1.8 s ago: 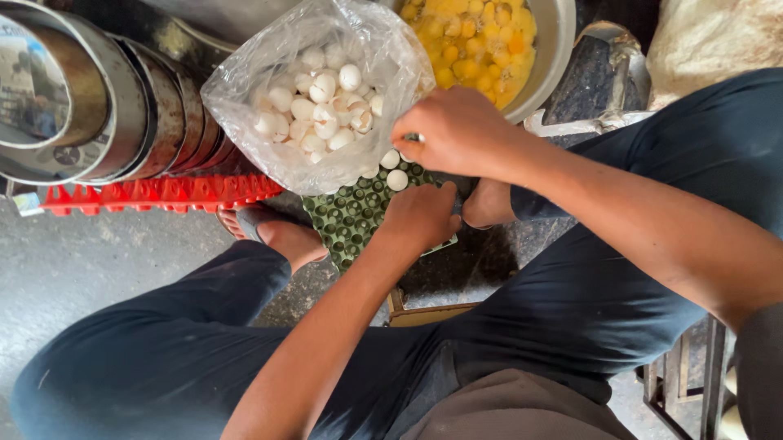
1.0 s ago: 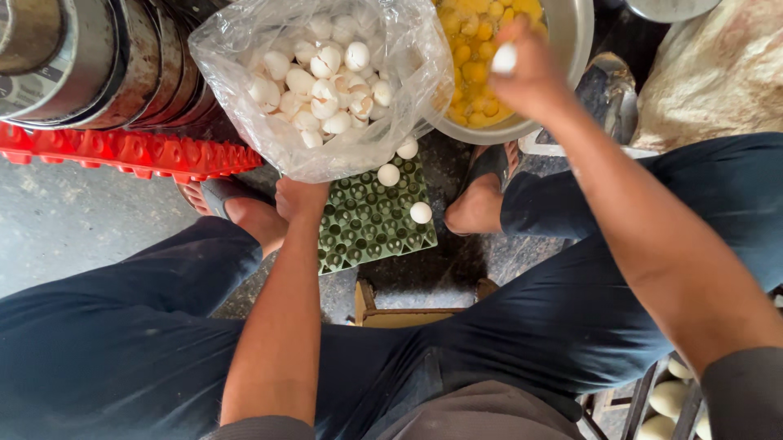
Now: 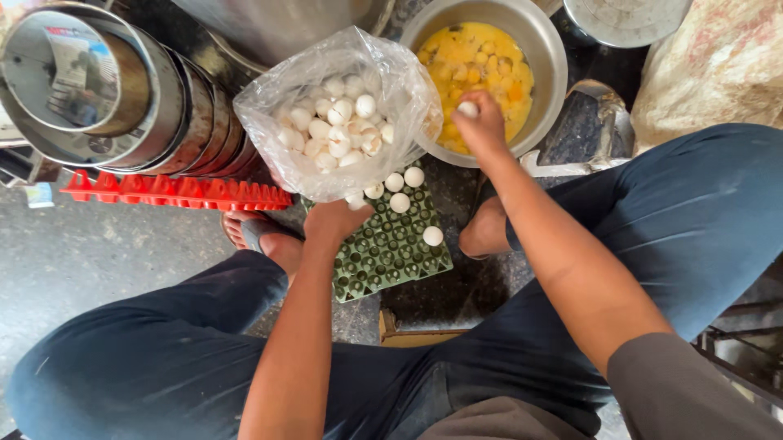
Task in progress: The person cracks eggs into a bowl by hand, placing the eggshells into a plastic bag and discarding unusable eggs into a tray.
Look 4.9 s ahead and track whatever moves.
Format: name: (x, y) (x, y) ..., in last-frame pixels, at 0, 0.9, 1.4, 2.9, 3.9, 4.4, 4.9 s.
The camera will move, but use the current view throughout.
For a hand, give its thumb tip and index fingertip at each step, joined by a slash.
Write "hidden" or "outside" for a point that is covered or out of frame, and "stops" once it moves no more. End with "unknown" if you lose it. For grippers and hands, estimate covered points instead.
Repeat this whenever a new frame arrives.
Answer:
white egg: (469, 111) (540, 32) (528, 21) (423, 101) hidden hidden hidden
white egg: (355, 199) (379, 186) (381, 184) (367, 172) (432, 148) (474, 72) (508, 38)
left hand: (371, 210)/(347, 195) (395, 195)/(359, 199) (399, 193)/(356, 195) (381, 183)/(348, 177) (444, 180)/(406, 134) (419, 253)/(405, 225) (375, 218)/(358, 218)
right hand: (452, 112)/(460, 96) (509, 24)/(516, 3) (498, 9)/outside (418, 105)/(420, 77) (419, 146)/(409, 118) (482, 56)/(465, 45) (515, 31)/(506, 13)

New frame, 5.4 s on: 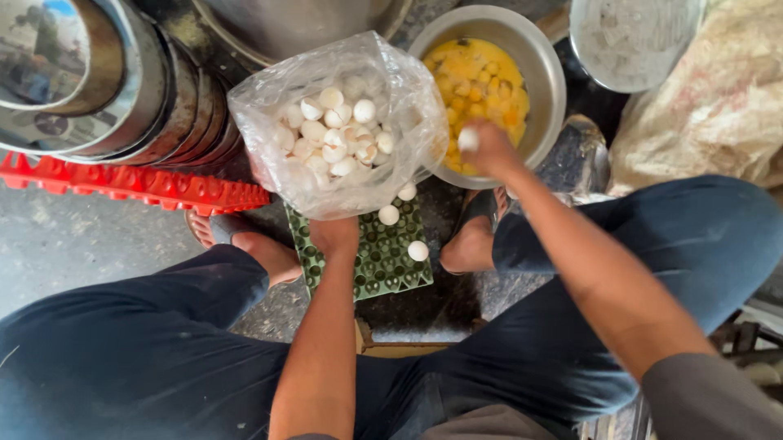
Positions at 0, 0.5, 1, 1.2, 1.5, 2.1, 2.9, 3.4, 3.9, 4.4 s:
white egg: (469, 141) (454, 143) (543, 56) (537, 56) (530, 46) (554, 9) hidden hidden hidden hidden
white egg: hidden hidden (412, 163) (363, 138) (375, 149) (382, 133) (361, 116) (398, 114) (441, 94) (481, 92)
left hand: (350, 199)/(336, 195) (369, 205)/(344, 195) (400, 172)/(391, 139) (364, 148)/(345, 118) (378, 153)/(361, 130) (385, 139)/(366, 117) (373, 121)/(346, 96) (404, 132)/(383, 107) (436, 150)/(414, 142) (444, 265)/(440, 239)
right hand: (462, 156)/(462, 127) (452, 151)/(447, 132) (521, 58)/(520, 40) (506, 62)/(509, 44) (500, 45)/(501, 16) (519, 4)/outside (432, 101)/(418, 80) (438, 81)/(410, 101) (441, 97)/(436, 76) (472, 110)/(470, 84)

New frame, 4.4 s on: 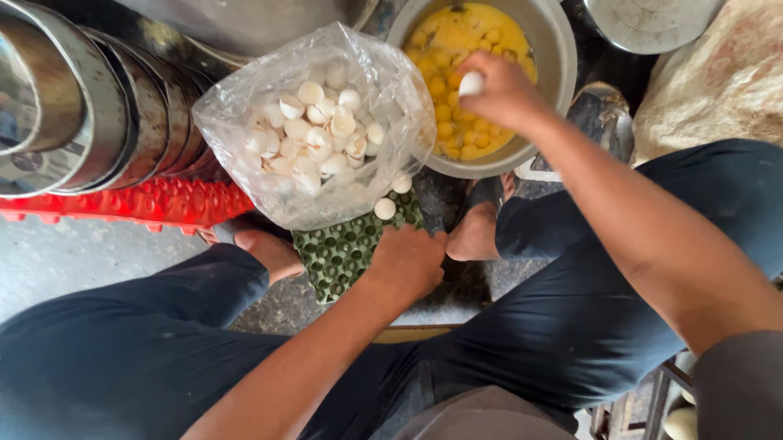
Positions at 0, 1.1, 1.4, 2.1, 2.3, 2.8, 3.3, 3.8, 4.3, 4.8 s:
white egg: (472, 86) (448, 132) (451, 137) (540, 66) (539, 61) (561, 29) (545, 33) (506, 91) hidden hidden
white egg: (384, 209) (384, 209) (384, 209) (384, 209) (384, 209) (384, 209) (384, 209) (419, 206) (400, 213) (394, 175)
left hand: (437, 274)/(433, 246) (399, 218)/(392, 219) (392, 213)/(372, 202) (392, 223)/(376, 197) (393, 225)/(372, 194) (390, 218)/(372, 200) (388, 215)/(373, 199) (426, 219)/(412, 192) (412, 223)/(384, 197) (407, 189)/(372, 167)
right hand: (466, 104)/(462, 74) (438, 147)/(436, 126) (443, 150)/(443, 125) (519, 52)/(526, 35) (517, 49)/(522, 30) (532, 10)/outside (513, 32)/outside (481, 82)/(489, 76) (430, 118)/(428, 66) (406, 130)/(389, 146)

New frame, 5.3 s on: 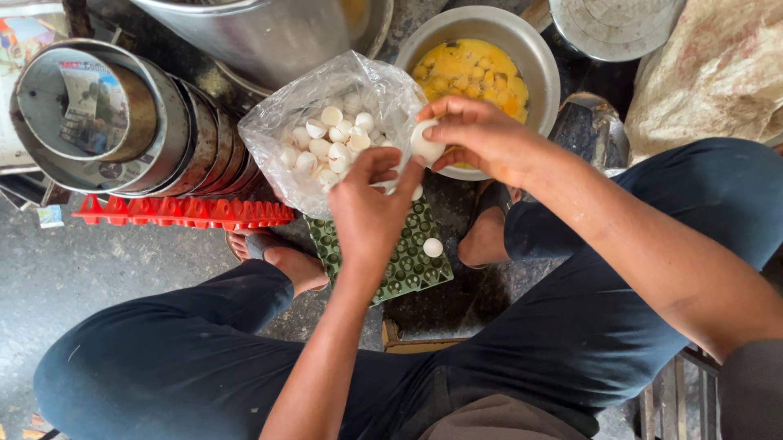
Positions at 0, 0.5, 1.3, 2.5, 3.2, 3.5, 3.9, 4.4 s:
white egg: (427, 141) (459, 107) (472, 106) (468, 108) (490, 100) (486, 120) (473, 133) (467, 153)
left hand: (416, 159)/(396, 155) (289, 118)/(311, 114) (371, 130)/(377, 94) (501, 262)/(472, 174) (439, 240)/(430, 219) (388, 212)/(400, 181) (384, 210)/(389, 191) (383, 211)/(385, 202)
right hand: (426, 134)/(419, 122) (458, 95)/(450, 83) (466, 93)/(464, 79) (461, 100)/(457, 83) (483, 89)/(481, 87) (474, 122)/(477, 105) (467, 145)/(473, 117) (465, 154)/(465, 132)

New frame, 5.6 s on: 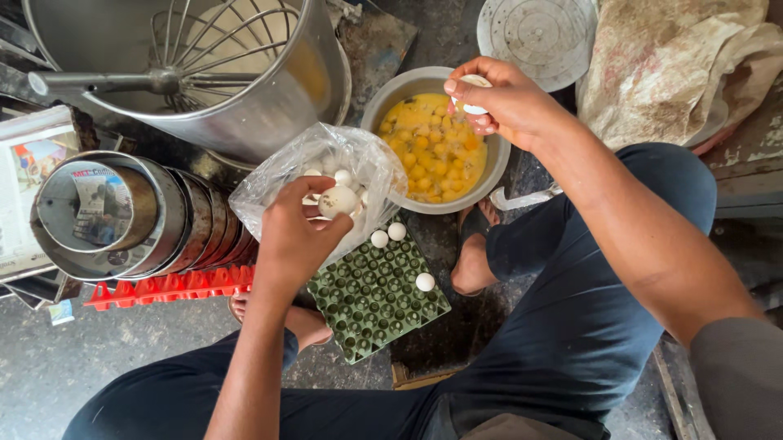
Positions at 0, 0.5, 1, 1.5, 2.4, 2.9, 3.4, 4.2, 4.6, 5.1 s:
white egg: (472, 94) (473, 78) (466, 95) (391, 159) hidden hidden hidden hidden hidden hidden
white egg with dark specks: (339, 202) (345, 205) (340, 203) (310, 207) (308, 212) (309, 211) (325, 182) (461, 118) (507, 109) (494, 117)
left hand: (344, 215)/(329, 182) (351, 218)/(338, 185) (349, 215)/(333, 185) (319, 219)/(294, 192) (321, 223)/(295, 198) (323, 224)/(297, 197) (341, 193)/(317, 162) (465, 149)/(440, 73) (419, 253)/(416, 214) (405, 300)/(400, 267)
right hand: (451, 87)/(451, 84) (445, 80)/(452, 59) (441, 100)/(450, 71) (395, 166)/(387, 139) (404, 148)/(400, 145) (399, 155)/(396, 152) (382, 147)/(374, 148) (444, 113)/(433, 100) (501, 104)/(494, 93) (483, 114)/(478, 114)

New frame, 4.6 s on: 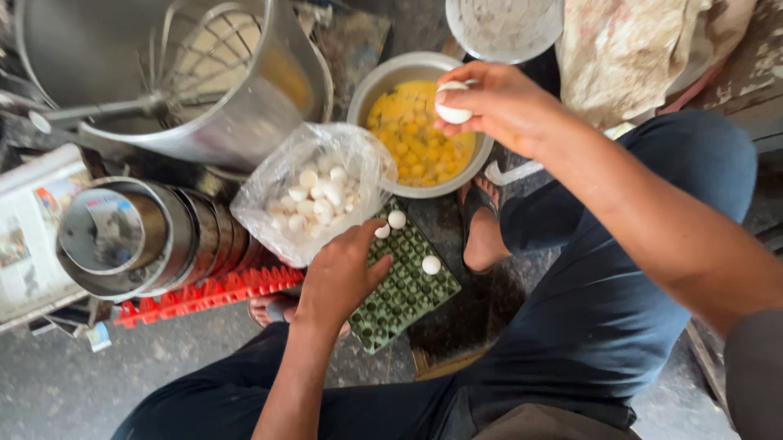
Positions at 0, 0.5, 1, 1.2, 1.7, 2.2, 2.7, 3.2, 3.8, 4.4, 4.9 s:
white egg with dark specks: (454, 101) (443, 112) (436, 110) (439, 109) (448, 116) (427, 159) (404, 168) (404, 143) (411, 117) (400, 88) (421, 106)
white egg: (431, 264) (431, 264) (431, 264) (426, 266) (431, 242) (329, 248) (310, 248) (308, 248) (307, 253) (306, 251) (290, 247)
left hand: (388, 261)/(379, 222) (396, 303)/(388, 269) (434, 280)/(427, 258) (429, 274)/(426, 258) (437, 248)/(427, 227) (341, 249)/(324, 224) (324, 252)/(307, 227) (323, 253)/(305, 228) (321, 256)/(302, 233) (322, 253)/(300, 230) (307, 247)/(280, 222)
right hand: (445, 99)/(440, 86) (430, 110)/(428, 110) (421, 117)/(421, 95) (424, 119)/(424, 97) (434, 122)/(430, 103) (421, 172)/(419, 150) (402, 180)/(397, 158) (391, 138)/(392, 132) (393, 109)/(390, 107) (382, 90)/(380, 46) (402, 118)/(401, 102)

